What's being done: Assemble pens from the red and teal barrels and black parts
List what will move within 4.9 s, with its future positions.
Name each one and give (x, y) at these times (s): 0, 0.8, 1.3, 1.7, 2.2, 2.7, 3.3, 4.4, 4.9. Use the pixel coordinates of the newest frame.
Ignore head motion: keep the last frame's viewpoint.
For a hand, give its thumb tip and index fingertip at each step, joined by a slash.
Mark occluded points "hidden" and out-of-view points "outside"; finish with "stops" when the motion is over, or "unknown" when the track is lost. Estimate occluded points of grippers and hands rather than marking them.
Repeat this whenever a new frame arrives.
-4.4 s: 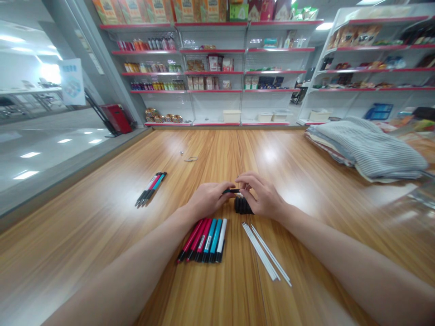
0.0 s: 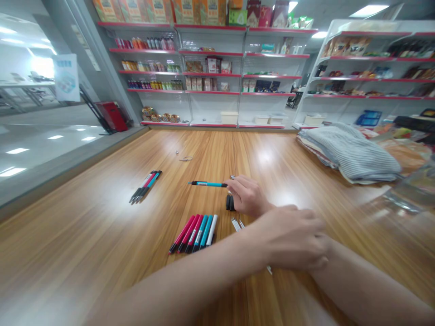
small silver pen tip: hidden hidden hidden (242, 180) (237, 181) (231, 182) (231, 182) (229, 183) (230, 186)
left hand: (333, 265)/(314, 246) (217, 186)/(219, 186) (214, 186)/(214, 187) (214, 188)/(214, 189) (215, 188)/(214, 189) (218, 189)/(218, 187) stops
right hand: (231, 188)/(224, 187) (231, 183)/(227, 181) (251, 173)/(247, 173) (244, 180)/(243, 181) (249, 178)/(245, 177) (237, 181)/(229, 178) (236, 181)/(231, 179) (233, 185)/(230, 183) (232, 188)/(234, 192)

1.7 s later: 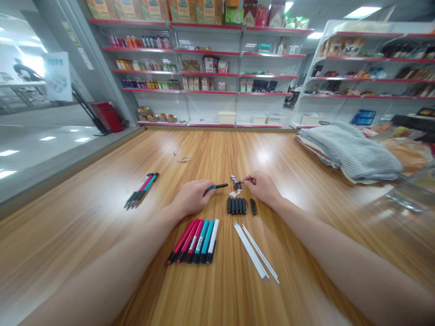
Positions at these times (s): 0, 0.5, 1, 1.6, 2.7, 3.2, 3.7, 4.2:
small silver pen tip: (243, 181) (238, 183) (233, 185) (232, 184) (231, 185) (231, 189) hidden hidden
left hand: (215, 191)/(214, 191) (216, 191)/(215, 191) (218, 191)/(218, 190) (218, 191)/(218, 190) (218, 191)/(217, 189) (219, 192)/(220, 188) stops
right hand: (245, 181)/(244, 182) (251, 179)/(246, 178) (239, 183)/(230, 180) (238, 183)/(233, 181) (234, 187)/(231, 185) (234, 190)/(236, 194) stops

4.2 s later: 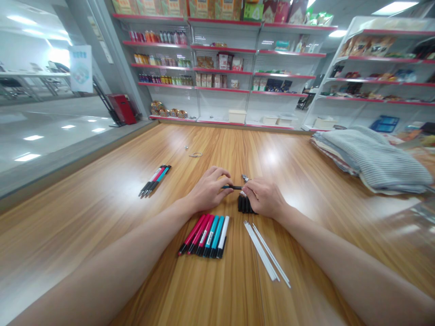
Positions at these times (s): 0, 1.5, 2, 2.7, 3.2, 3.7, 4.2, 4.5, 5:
teal pen barrel with black grip: (226, 187) (230, 189) (230, 186) (229, 185) (230, 185) (233, 180) (231, 185) stops
left hand: (233, 190)/(234, 187) (231, 190)/(230, 193) (231, 189)/(230, 190) (223, 180)/(220, 195) (226, 184)/(222, 192) (226, 181)/(224, 182) (224, 177)/(224, 192) (225, 180)/(219, 194) (225, 182)/(222, 187)
right hand: (245, 190)/(248, 195) (245, 187)/(253, 193) (248, 185)/(255, 193) (251, 185)/(257, 193) (252, 184)/(257, 192) (255, 179)/(262, 192) (253, 183)/(257, 191) stops

